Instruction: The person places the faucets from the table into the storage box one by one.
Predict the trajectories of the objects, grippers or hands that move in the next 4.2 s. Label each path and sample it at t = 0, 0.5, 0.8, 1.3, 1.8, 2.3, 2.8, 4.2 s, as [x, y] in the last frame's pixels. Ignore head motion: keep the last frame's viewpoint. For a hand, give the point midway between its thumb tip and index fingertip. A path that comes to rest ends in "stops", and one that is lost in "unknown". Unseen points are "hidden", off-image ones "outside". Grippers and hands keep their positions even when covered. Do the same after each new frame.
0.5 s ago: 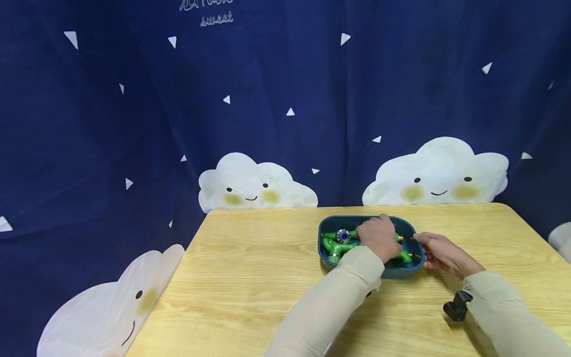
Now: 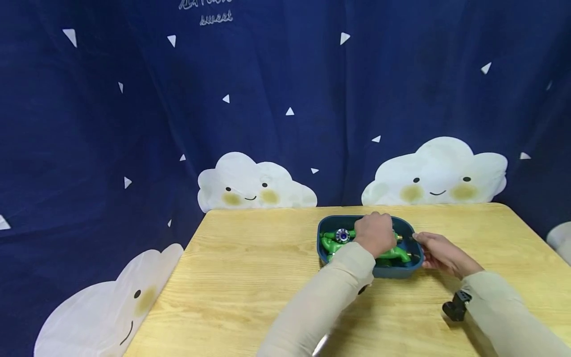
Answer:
dark teal storage box: [370, 247] [371, 247] [369, 247] [370, 247] [370, 248] [369, 247] [361, 239] [353, 226]
green faucet with chrome knob: [386, 253] [386, 253] [386, 253] [386, 253] [386, 253] [386, 253] [376, 242] [367, 228]
left hand: [393, 235] [376, 221] [342, 214] [325, 238] [319, 260] [318, 262] [319, 260] [313, 257]
right hand: [415, 241] [414, 241] [413, 239] [415, 239] [414, 243] [414, 243] [404, 235] [398, 223]

